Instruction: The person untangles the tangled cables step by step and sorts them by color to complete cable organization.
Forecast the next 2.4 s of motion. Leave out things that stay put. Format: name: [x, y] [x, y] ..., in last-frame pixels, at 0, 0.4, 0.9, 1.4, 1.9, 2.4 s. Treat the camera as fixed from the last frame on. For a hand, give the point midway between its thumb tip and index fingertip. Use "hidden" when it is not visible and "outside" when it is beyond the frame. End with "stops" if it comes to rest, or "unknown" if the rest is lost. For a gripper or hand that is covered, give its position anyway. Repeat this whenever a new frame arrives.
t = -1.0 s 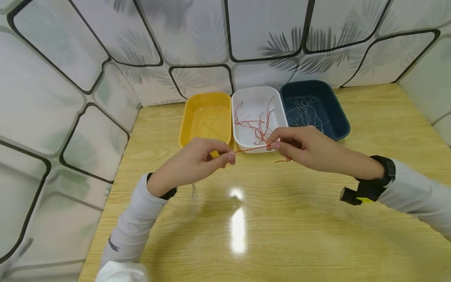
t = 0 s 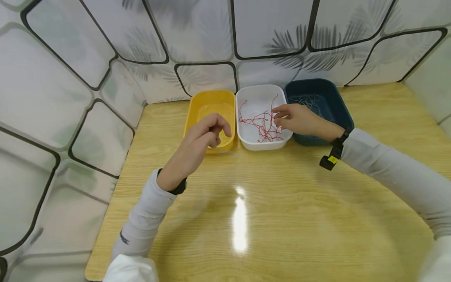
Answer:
thin white cable: [216, 148] [222, 136] [236, 139] [275, 145] [289, 134] [321, 99]
left hand: [221, 137] [229, 138] [239, 139] [244, 151] [245, 148] [238, 146]
right hand: [273, 117] [254, 141] [269, 140] [312, 123] [333, 111] [351, 90]

